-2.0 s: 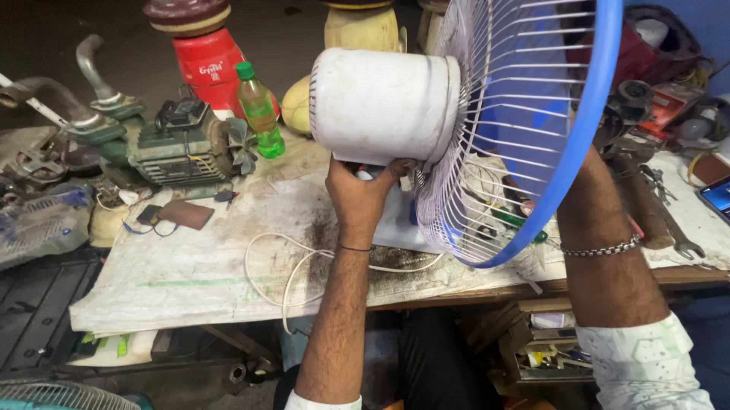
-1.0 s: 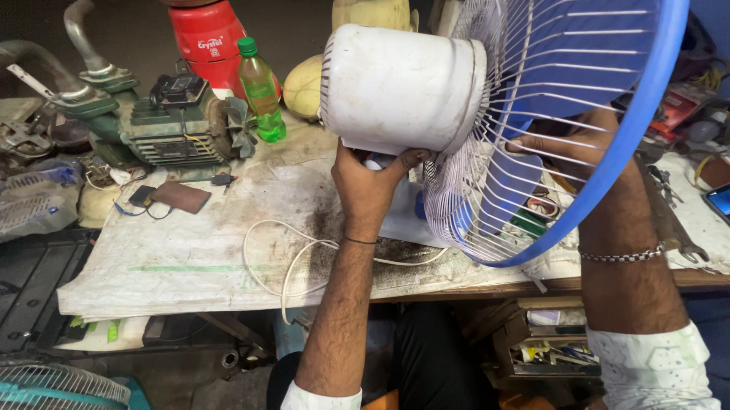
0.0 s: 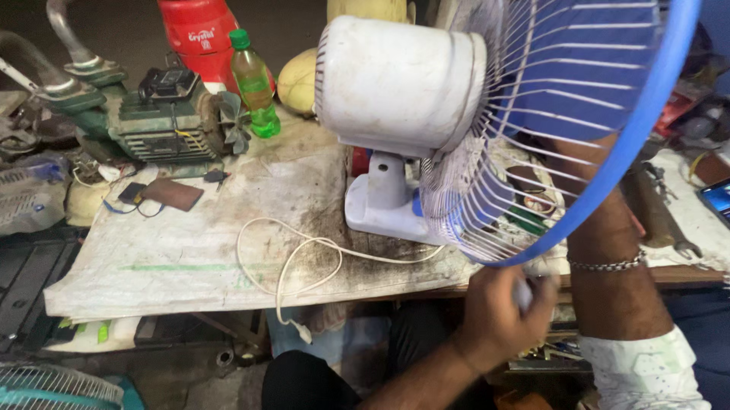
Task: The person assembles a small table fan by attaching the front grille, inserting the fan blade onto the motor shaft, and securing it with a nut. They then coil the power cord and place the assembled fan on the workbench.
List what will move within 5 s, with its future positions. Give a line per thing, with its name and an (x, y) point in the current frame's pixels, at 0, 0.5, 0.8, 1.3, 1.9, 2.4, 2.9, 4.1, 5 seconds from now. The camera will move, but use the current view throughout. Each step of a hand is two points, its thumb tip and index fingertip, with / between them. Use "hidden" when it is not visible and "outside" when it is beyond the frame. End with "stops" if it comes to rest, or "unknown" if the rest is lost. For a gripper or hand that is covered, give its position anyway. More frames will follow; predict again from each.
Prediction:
blue and white table fan: (485, 114) (485, 111) (487, 110) (480, 103) (496, 107) (498, 105) (487, 108) (427, 108) (427, 108)
blue three-wing fan blade: (547, 102) (559, 96) (558, 97) (539, 97) (558, 100) (568, 97) (551, 106) (418, 136) (435, 140)
white plastic blade nut: (522, 294) hidden hidden hidden hidden hidden hidden (440, 234) (510, 184)
left hand: (553, 283)/(546, 260) (545, 143)/(522, 127) (540, 137)/(520, 123) (521, 150)/(510, 136) (518, 153)/(513, 142) (513, 152)/(512, 140) (509, 157)/(515, 144) (393, 164)/(464, 171) (414, 176)/(476, 170)
right hand: (523, 146)/(531, 117) (525, 126)/(531, 101) (529, 124)/(533, 103) (521, 117)/(524, 100) (525, 114)/(527, 102) (531, 113)/(530, 104) (532, 117)/(531, 111) (466, 198)/(481, 170) (508, 208)/(535, 194)

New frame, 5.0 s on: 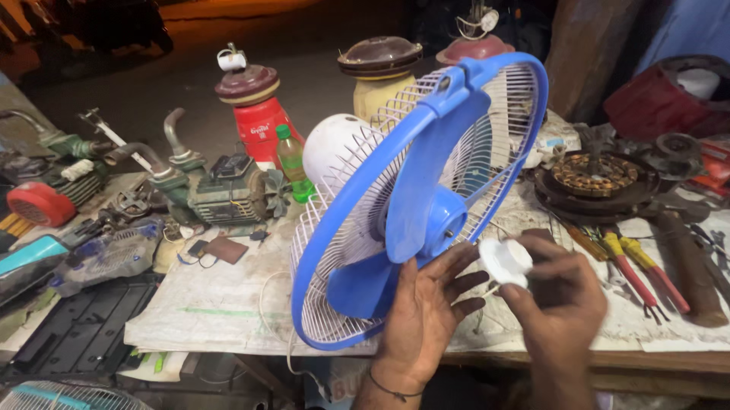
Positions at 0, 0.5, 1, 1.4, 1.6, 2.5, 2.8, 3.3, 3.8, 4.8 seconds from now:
white plastic blade nut: (505, 261) (463, 239) (454, 242) (450, 236) (451, 236) (452, 231) (454, 231) (453, 231) (454, 229) (454, 225)
left hand: (404, 252)/(474, 245) (406, 252)/(460, 244) (439, 292)/(438, 269) (445, 279)/(382, 268) (435, 268)/(366, 255) (412, 264)/(395, 258) (414, 261)/(396, 252) (415, 263)/(401, 252) (415, 262)/(403, 247) (418, 258)/(405, 244)
right hand: (504, 285)/(533, 271) (451, 260)/(484, 226) (445, 254)/(469, 229) (445, 255)/(465, 227) (449, 255)/(465, 228) (444, 251)/(462, 227) (444, 250)/(461, 229) (446, 249)/(461, 225) (446, 244)/(466, 219) (446, 244)/(462, 219)

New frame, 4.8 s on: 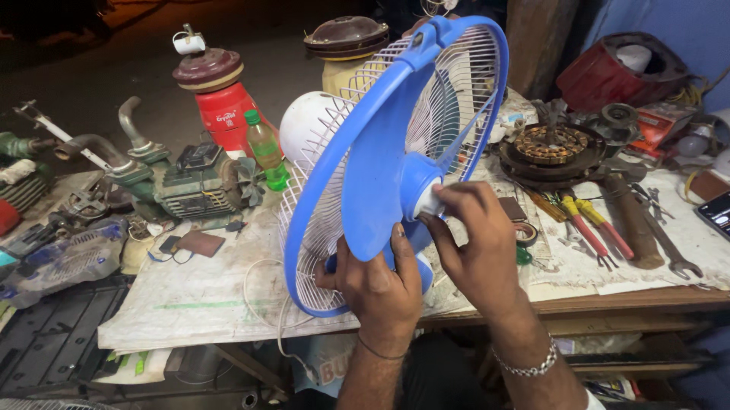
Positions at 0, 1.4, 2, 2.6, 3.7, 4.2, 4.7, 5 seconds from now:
blue three-wing fan blade: (406, 186) (416, 183) (420, 179) (418, 180) (418, 180) hidden hidden hidden
white plastic blade nut: (430, 198) (441, 196) (444, 191) (446, 194) (442, 190) hidden hidden hidden
white power cord: (251, 294) (251, 294) (251, 294) (251, 294) (477, 253) (517, 252) (642, 279) (594, 255)
left hand: (400, 228)/(387, 217) (407, 222)/(385, 197) (416, 217)/(399, 195) (442, 360)/(424, 334) unknown
right hand: (425, 213)/(439, 188) (429, 212)/(457, 196) (446, 221)/(463, 204) (445, 221)/(460, 200) (448, 295)/(442, 272) (503, 294)/(458, 280) (637, 241)/(620, 235) (590, 248)/(587, 217)

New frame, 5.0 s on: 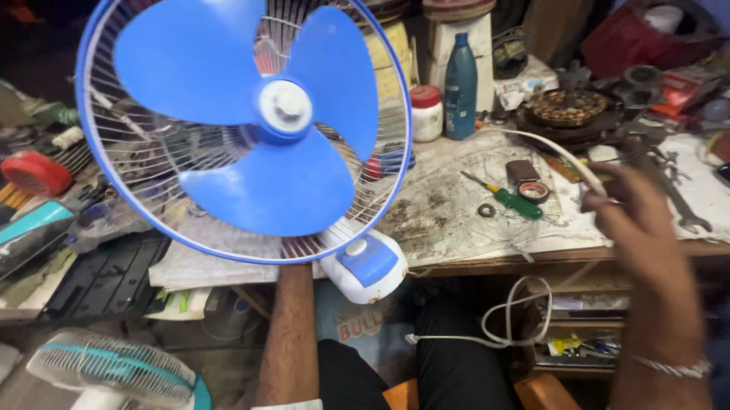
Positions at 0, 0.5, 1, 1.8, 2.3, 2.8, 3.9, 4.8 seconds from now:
white power cord: (593, 188) (519, 263) (479, 308) stops
blue container with red cap: (386, 164) (386, 164) (423, 141) (487, 102) (487, 94) stops
right hand: (598, 203)/(598, 175) (449, 162)/(456, 122) (373, 171)/(366, 156) (465, 112)/(499, 62) (414, 188)/(411, 142) (400, 219)/(405, 186) (408, 204)/(417, 193) (426, 190)/(430, 188)

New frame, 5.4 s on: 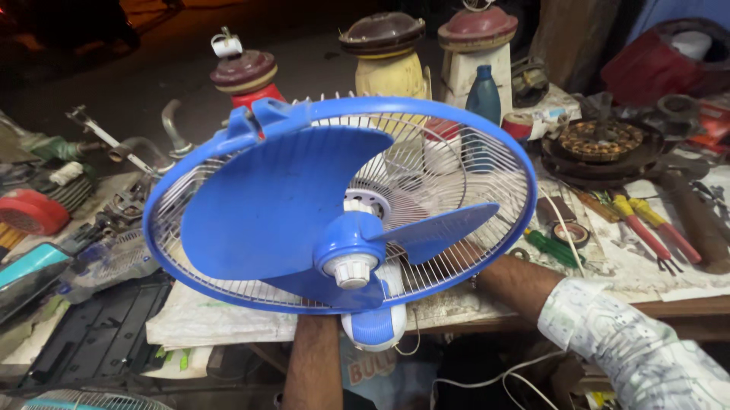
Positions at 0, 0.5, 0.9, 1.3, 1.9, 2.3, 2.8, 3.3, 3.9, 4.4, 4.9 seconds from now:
blue and white table fan: hidden hidden hidden hidden hidden (356, 200) (346, 173) (390, 202) (388, 221) (396, 215) (394, 211)
blue three-wing fan blade: hidden hidden hidden hidden hidden (351, 229) (334, 175) (367, 152) (378, 176) (371, 179) (368, 179)
white plastic blade nut: hidden hidden hidden hidden hidden (356, 256) (331, 193) (345, 146) (362, 168) (351, 178) (349, 178)
right hand: (421, 211)/(415, 215) (400, 213)/(389, 219) (402, 203)/(388, 211) (407, 212)/(391, 220) (430, 185)/(409, 192) (484, 245)/(498, 207) (481, 210)/(484, 163) (498, 158)/(493, 116) (468, 175)/(489, 150) (409, 131)/(426, 102) (479, 317)/(459, 284)

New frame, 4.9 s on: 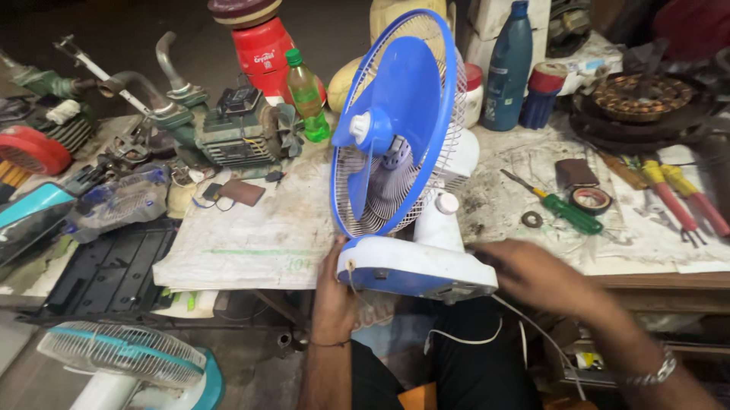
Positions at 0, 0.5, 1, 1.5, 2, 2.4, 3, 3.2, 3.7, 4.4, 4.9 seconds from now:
white power cord: (519, 321) (493, 321) (529, 332) (503, 332) (535, 285) (503, 242) (499, 233) (569, 268) (488, 228) (484, 204) (501, 227)
left hand: (337, 240)/(357, 235) (457, 313)/(444, 292) (568, 265)/(553, 269) (459, 183)/(469, 202) (541, 247)/(556, 282) (501, 211)/(527, 178) (487, 205)/(502, 168) (562, 279)/(570, 284) (495, 209)/(484, 161) (534, 218)/(537, 179) (471, 188)/(533, 183)
right hand: (485, 277)/(467, 244) (495, 332)/(503, 300) (672, 262)/(666, 236) (519, 319)/(510, 263) (576, 212)/(603, 198) (519, 350)/(510, 287) (496, 335)/(500, 278) (624, 303)/(614, 275) (518, 333)/(512, 290) (545, 347)/(527, 299) (537, 238)/(513, 217)

